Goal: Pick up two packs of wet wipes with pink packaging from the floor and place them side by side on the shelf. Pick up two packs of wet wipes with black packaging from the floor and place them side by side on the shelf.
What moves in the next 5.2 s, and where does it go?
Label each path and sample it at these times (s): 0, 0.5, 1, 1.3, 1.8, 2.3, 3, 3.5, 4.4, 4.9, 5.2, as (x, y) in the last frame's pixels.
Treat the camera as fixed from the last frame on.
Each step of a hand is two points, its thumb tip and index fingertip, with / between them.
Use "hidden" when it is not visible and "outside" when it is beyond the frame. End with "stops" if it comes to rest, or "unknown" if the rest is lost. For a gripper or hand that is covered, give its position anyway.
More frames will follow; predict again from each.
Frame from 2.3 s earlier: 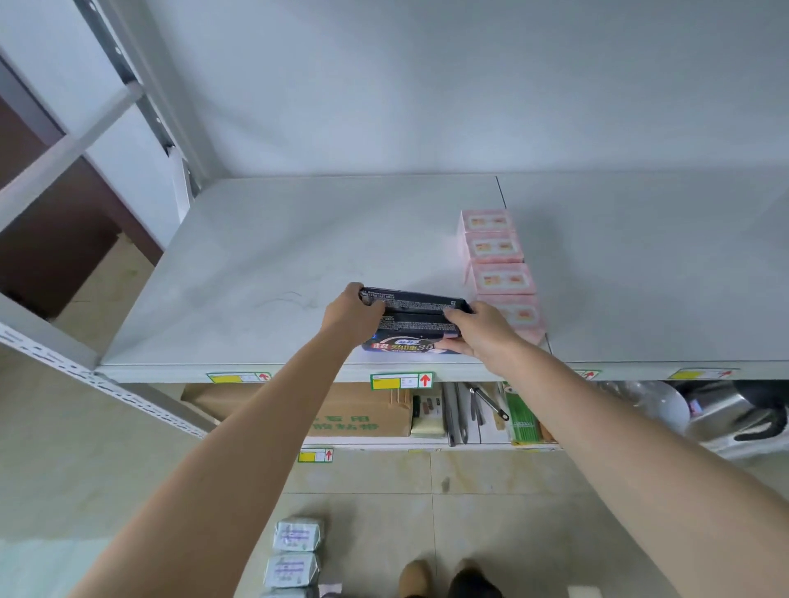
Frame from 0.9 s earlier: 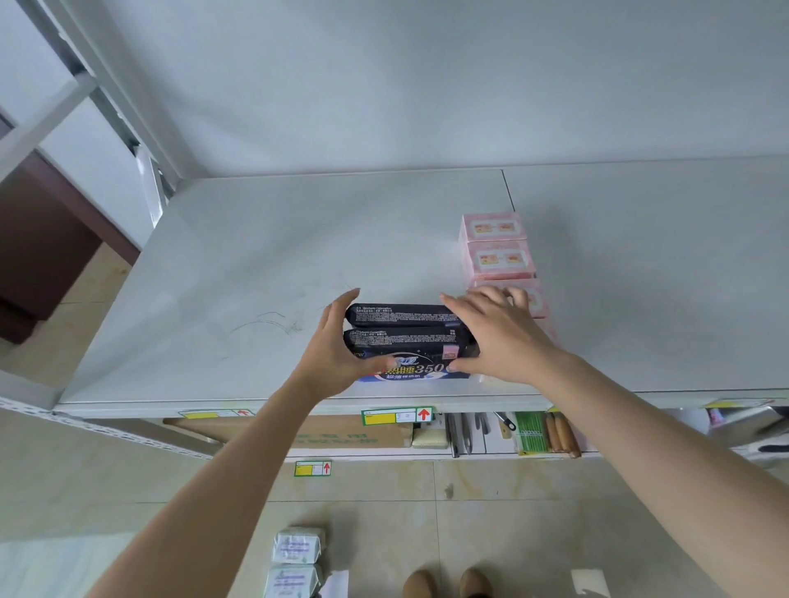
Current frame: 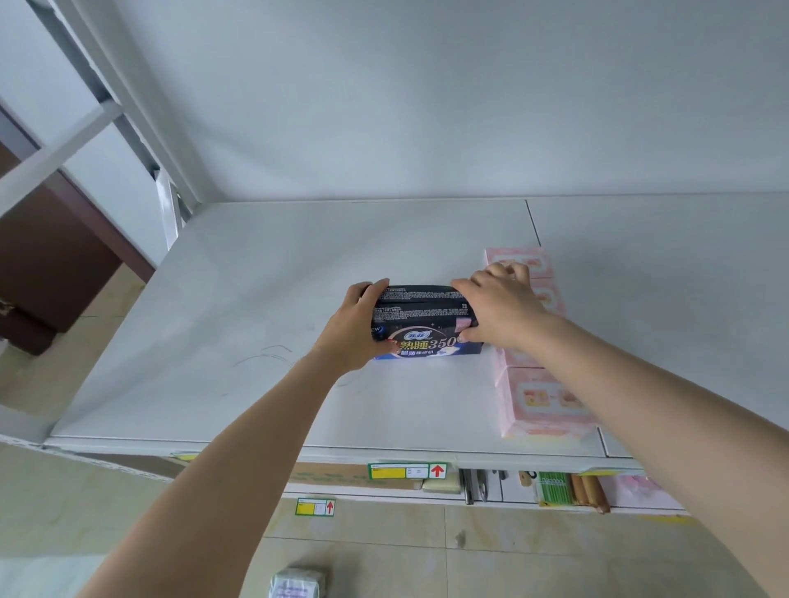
left hand: (395, 342)/(384, 277) (400, 333)/(389, 264) (395, 331)/(373, 273) (371, 357)/(358, 340) (386, 577)/(378, 563) outside outside outside outside outside outside
right hand: (452, 330)/(450, 281) (456, 324)/(454, 264) (461, 331)/(465, 276) (483, 381)/(489, 331) outside/(588, 523) outside outside outside outside outside outside

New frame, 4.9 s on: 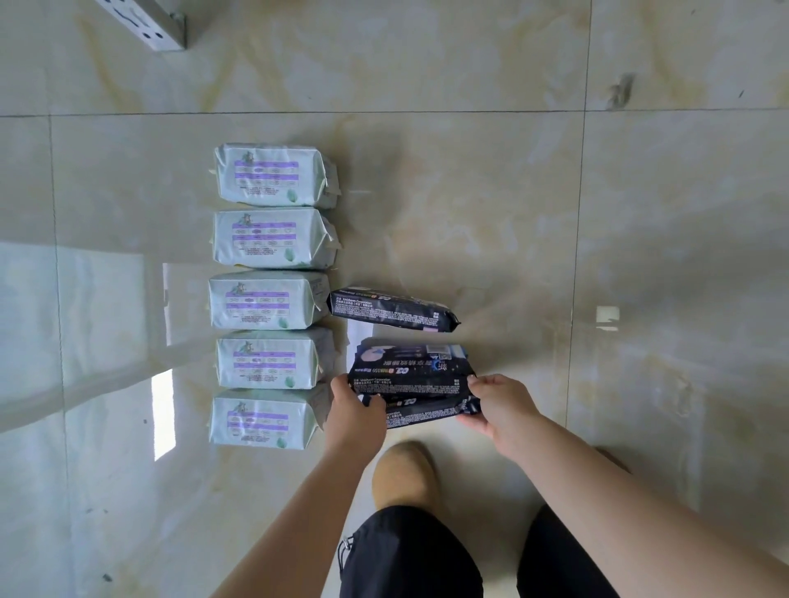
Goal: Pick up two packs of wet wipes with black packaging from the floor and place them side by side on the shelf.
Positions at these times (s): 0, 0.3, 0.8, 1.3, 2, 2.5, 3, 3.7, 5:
pair of black wipe packs: (413, 383) (426, 403) (597, 434) hidden hidden hidden hidden hidden hidden
left hand: (373, 396)/(358, 385) (379, 421)/(361, 407) (505, 564)/(405, 490) unknown
right hand: (466, 381)/(471, 387) (495, 398)/(501, 412) outside unknown

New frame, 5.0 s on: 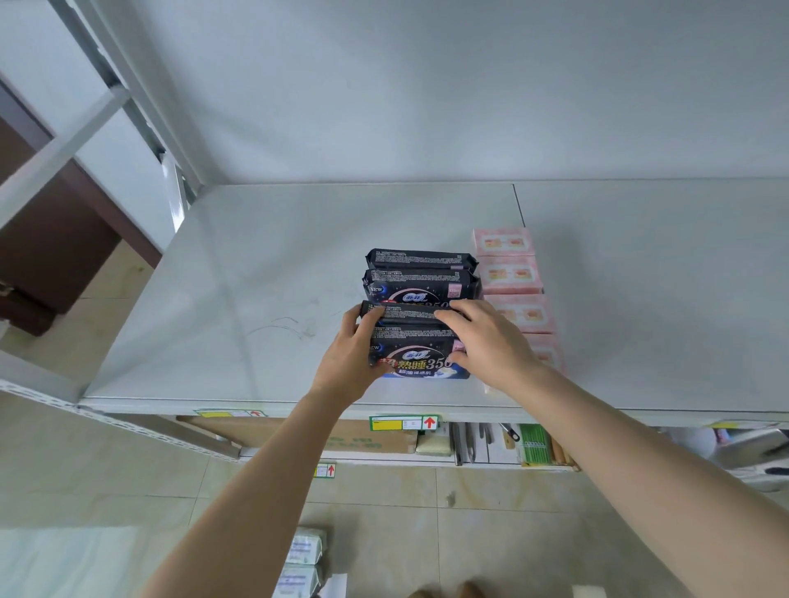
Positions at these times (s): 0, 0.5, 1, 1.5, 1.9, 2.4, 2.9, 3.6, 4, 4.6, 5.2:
pair of black wipe packs: (414, 339) (416, 331) (419, 321) (424, 311) stops
left hand: (393, 361)/(378, 307) (397, 351)/(379, 298) (385, 359)/(359, 313) (337, 481)/(325, 464) outside outside outside outside outside outside outside
right hand: (452, 349)/(437, 304) (467, 364)/(449, 314) (454, 363)/(456, 325) (475, 490)/(478, 452) outside outside outside outside outside outside outside

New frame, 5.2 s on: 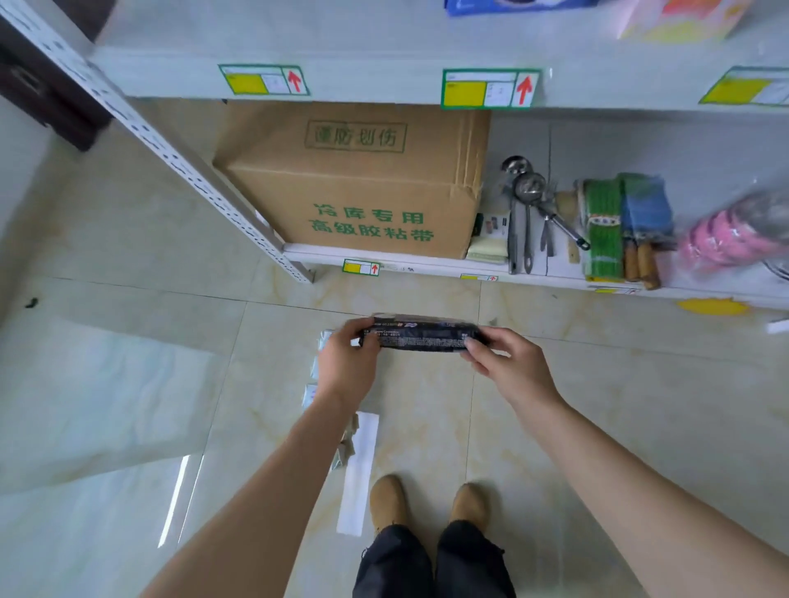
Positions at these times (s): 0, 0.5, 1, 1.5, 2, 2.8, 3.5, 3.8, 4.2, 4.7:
single black wipe pack: (423, 334) (466, 256) (495, 106) outside outside outside outside outside outside outside
left hand: (369, 333)/(375, 320) (373, 262)/(379, 235) (369, 81)/(382, 63) outside outside outside outside outside outside (220, 226)/(222, 241)
right hand: (465, 345)/(471, 334) (559, 263)/(561, 236) (628, 117)/(629, 92) outside outside outside outside outside outside (462, 250)/(502, 170)

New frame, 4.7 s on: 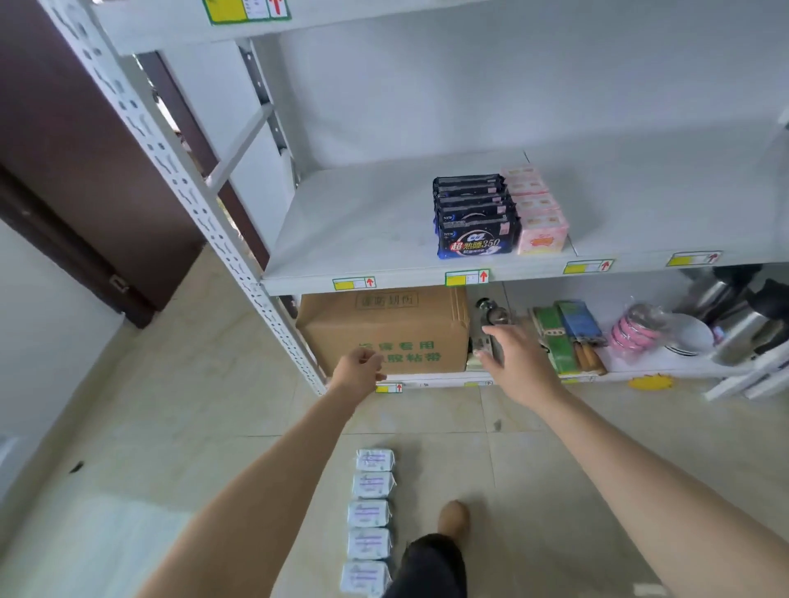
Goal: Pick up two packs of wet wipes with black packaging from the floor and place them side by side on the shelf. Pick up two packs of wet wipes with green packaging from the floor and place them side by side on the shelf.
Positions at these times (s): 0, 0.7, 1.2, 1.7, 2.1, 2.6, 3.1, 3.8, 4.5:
pair of pale green wipe packs: (367, 561) (367, 561) (367, 561) (367, 561) (367, 561) (367, 568) (358, 570) (328, 497) (295, 431)
left hand: (377, 356)/(381, 361) (261, 483)/(262, 489) (234, 530)/(234, 536) (302, 567)/(304, 572) (336, 564)/(328, 558) (359, 542)/(357, 554) (343, 554)/(347, 558) (309, 481)/(316, 481) (259, 407)/(276, 402)
right hand: (478, 349)/(484, 324) (350, 487)/(365, 449) (319, 537)/(340, 508) (347, 564)/(359, 542) (367, 570)/(382, 548) (373, 556)/(378, 554) (366, 554)/(372, 549) (337, 486)/(344, 477) (300, 430)/(325, 406)

